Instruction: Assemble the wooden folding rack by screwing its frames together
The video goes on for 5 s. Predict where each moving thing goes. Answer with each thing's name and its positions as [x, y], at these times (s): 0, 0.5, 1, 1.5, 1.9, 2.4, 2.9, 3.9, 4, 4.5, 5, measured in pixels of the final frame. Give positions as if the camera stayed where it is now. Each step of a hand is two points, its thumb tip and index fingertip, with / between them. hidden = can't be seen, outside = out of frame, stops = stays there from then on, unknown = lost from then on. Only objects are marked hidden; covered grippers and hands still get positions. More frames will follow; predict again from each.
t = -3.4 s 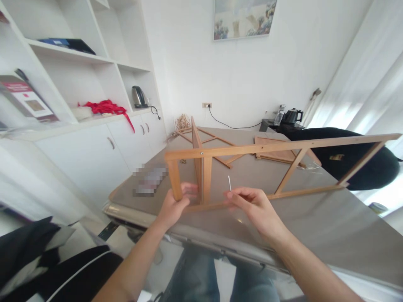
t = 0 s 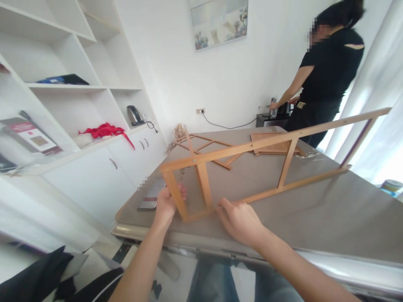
wooden ladder frame with attached shelf panel: [258, 169] [257, 172] [257, 172] [256, 170] [256, 171] [256, 171] [261, 156] [259, 142] stops
metal screw: hidden hidden hidden [252, 235] [252, 235] hidden hidden [236, 184] [238, 184] [232, 184] [232, 181]
left hand: [184, 183]/[183, 186] [182, 232]/[181, 236] [219, 240]/[219, 256] [202, 224]/[214, 213] [200, 217]/[210, 204] [199, 212]/[205, 206] [200, 192]/[204, 194] [184, 162]/[192, 170] [180, 164]/[188, 173] [178, 168]/[185, 176] [181, 185]/[194, 161]
right hand: [220, 208]/[223, 212] [228, 210]/[216, 210] [224, 251]/[219, 258] [239, 228]/[239, 236] [240, 229]/[240, 238] [241, 230]/[241, 240] [242, 217]/[242, 225] [247, 186]/[240, 194] [247, 188]/[241, 195] [239, 187]/[237, 197] [241, 186]/[238, 195]

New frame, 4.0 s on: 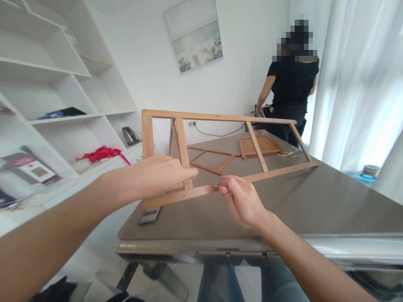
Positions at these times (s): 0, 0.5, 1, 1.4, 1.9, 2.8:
left hand: [171, 175]/[178, 182] [169, 180]/[176, 185] [169, 192]/[178, 172] [186, 187]/[168, 186] [181, 199]/[161, 199] [188, 199]/[174, 194]

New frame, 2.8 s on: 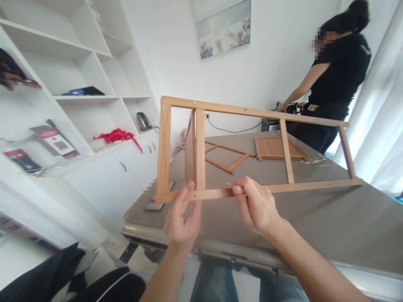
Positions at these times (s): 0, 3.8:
metal screw: [230, 185] [184, 206]
left hand: [197, 196]/[183, 189] [185, 205]/[170, 198]
right hand: [238, 188]/[235, 195] [210, 227]/[203, 211]

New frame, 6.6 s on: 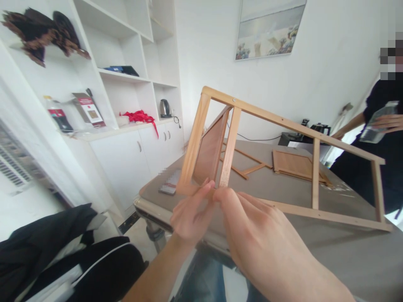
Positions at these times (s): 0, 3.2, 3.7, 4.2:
right hand: [241, 216]/[220, 215] [217, 225]/[220, 231] [226, 220]/[221, 214] [228, 227]/[229, 219]

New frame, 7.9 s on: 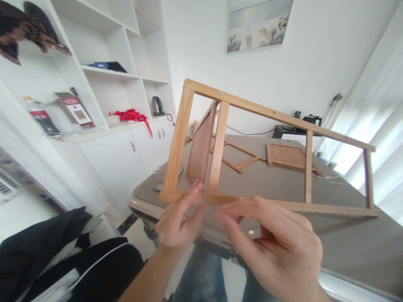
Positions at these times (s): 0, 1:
wooden ladder frame with attached shelf panel: [272, 161] [282, 167]
left hand: [202, 205]/[196, 190] [202, 214]/[193, 197]
right hand: [224, 216]/[225, 219] [224, 234]/[207, 238]

